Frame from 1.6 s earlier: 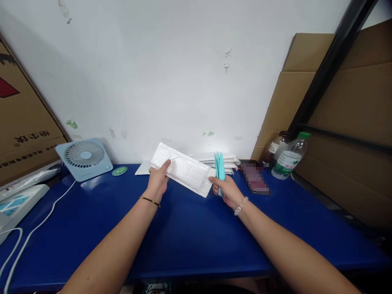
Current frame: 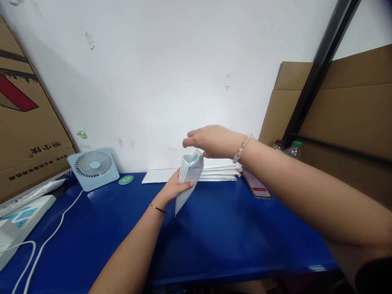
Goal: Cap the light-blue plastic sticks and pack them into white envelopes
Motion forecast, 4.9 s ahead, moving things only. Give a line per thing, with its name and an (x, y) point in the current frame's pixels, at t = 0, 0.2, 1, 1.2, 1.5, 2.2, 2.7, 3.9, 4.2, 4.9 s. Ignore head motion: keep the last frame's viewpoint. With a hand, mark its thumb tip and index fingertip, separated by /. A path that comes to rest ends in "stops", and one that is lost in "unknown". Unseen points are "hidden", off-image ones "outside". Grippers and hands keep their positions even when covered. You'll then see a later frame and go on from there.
white padded envelope: (188, 179) (184, 182) (181, 170) (160, 164) (158, 170) (161, 174) stops
white padded envelope: (217, 163) (217, 163) (217, 163) (217, 163) (217, 163) (210, 163) (190, 184) (135, 162) (134, 197) (134, 214)
bundle of light-blue sticks: hidden hidden hidden hidden hidden hidden hidden (195, 200) (195, 206) (202, 209)
left hand: (194, 183)/(192, 170) (188, 185)/(194, 173) (181, 178)/(183, 174) (166, 168)/(165, 166) (167, 174)/(165, 174) (167, 177)/(167, 176) (185, 172)/(180, 172) (134, 148)/(127, 139) (173, 193)/(171, 173) (198, 199)/(198, 201)
right hand: (201, 149)/(188, 150) (199, 161)/(189, 157) (189, 147)/(193, 147) (195, 149)/(197, 141) (217, 158)/(217, 154) (223, 164)/(221, 165) (209, 193)/(205, 192) (204, 206)/(198, 193) (206, 211)/(198, 194) (214, 195)/(213, 193)

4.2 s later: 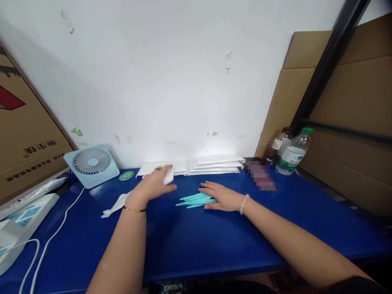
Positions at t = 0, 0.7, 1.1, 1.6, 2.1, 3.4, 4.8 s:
white padded envelope: (132, 194) (134, 210) stops
bundle of light-blue sticks: (196, 200) (204, 200) stops
left hand: (172, 189)/(170, 168) (199, 194)/(199, 195) (187, 183)/(188, 185) (199, 187)/(199, 187) (192, 186)/(193, 185) (191, 187)/(191, 181) (200, 186)/(200, 185)
right hand: (207, 205)/(199, 189) (215, 188)/(215, 187) (219, 180)/(219, 180) (212, 189)/(213, 188) (220, 188)/(221, 186) (216, 190)/(217, 189) (217, 192)/(218, 192)

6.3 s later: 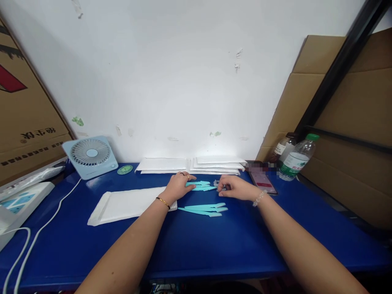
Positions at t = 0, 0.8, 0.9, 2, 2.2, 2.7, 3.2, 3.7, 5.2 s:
light-blue plastic stick: (200, 212) (200, 212) (200, 212) (200, 212) (200, 212) (205, 193) (205, 177) (205, 176) (206, 207)
left hand: (195, 185)/(196, 180) (198, 189)/(198, 191) (191, 184)/(191, 188) (193, 184)/(193, 184) (194, 186)/(195, 183) (206, 193)/(203, 195) (199, 178)/(198, 185) (200, 180)/(197, 186) (195, 183)/(194, 188)
right hand: (220, 195)/(220, 193) (219, 188)/(220, 189) (222, 184)/(222, 185) (223, 184)/(222, 183) (218, 201)/(218, 197) (217, 196)/(218, 197) (225, 175)/(223, 173) (222, 173)/(222, 175) (226, 187)/(223, 188)

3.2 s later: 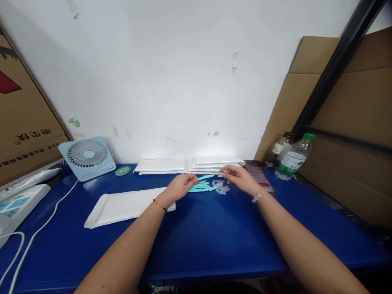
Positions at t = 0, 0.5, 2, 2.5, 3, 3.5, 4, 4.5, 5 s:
light-blue plastic stick: (203, 177) (204, 177) (205, 208) stops
light-blue plastic stick: hidden hidden (202, 181) (201, 180) (200, 179) (202, 180) (209, 207) stops
light-blue plastic stick: hidden hidden (199, 193) (199, 193) (199, 193) (199, 193) (202, 192) (203, 190) (206, 199)
left hand: (197, 178)/(197, 185) (199, 180)/(196, 186) (194, 184)/(192, 189) (192, 181)/(191, 185) (193, 180)/(191, 184) (195, 181)/(194, 185) (199, 194)/(199, 193) (195, 190)/(193, 194) (201, 195)/(199, 199)
right hand: (223, 175)/(221, 173) (220, 173)/(220, 175) (225, 187)/(222, 188) (216, 200)/(217, 201) (220, 174)/(218, 172) (218, 176)/(217, 179) (228, 190)/(227, 188) (221, 191)/(218, 191) (217, 195)/(216, 196)

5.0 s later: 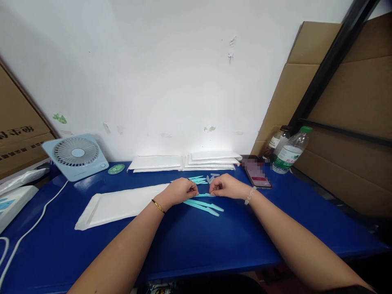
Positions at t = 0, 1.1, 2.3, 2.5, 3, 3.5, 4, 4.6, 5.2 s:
light-blue plastic stick: hidden (196, 175) (196, 185) (196, 184) (198, 184) (201, 187) (198, 194) stops
left hand: (197, 192)/(195, 195) (190, 177)/(189, 181) (188, 184)/(188, 187) (190, 180)/(189, 184) (193, 180)/(191, 184) (198, 186)/(195, 191) (189, 186)/(188, 188) stops
right hand: (213, 191)/(212, 192) (217, 171)/(216, 173) (215, 187)/(215, 186) (213, 182)/(213, 182) (210, 183)/(209, 181) (207, 190)/(208, 188) (215, 187)/(216, 186) stops

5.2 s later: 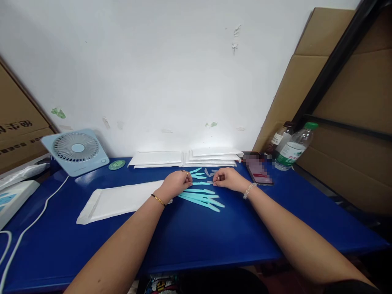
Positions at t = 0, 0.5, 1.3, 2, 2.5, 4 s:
light-blue plastic stick: hidden hidden (197, 173) (199, 175) (196, 179) (197, 181)
left hand: (190, 183)/(190, 186) (190, 184)/(189, 185) (192, 180)/(190, 182) (196, 182)/(194, 179) (188, 179)/(187, 180) (185, 176)/(188, 177)
right hand: (213, 185)/(214, 184) (212, 185)/(213, 184) (213, 179)/(213, 181) (208, 176)/(207, 177) (213, 177)/(209, 177) (214, 175)/(212, 175)

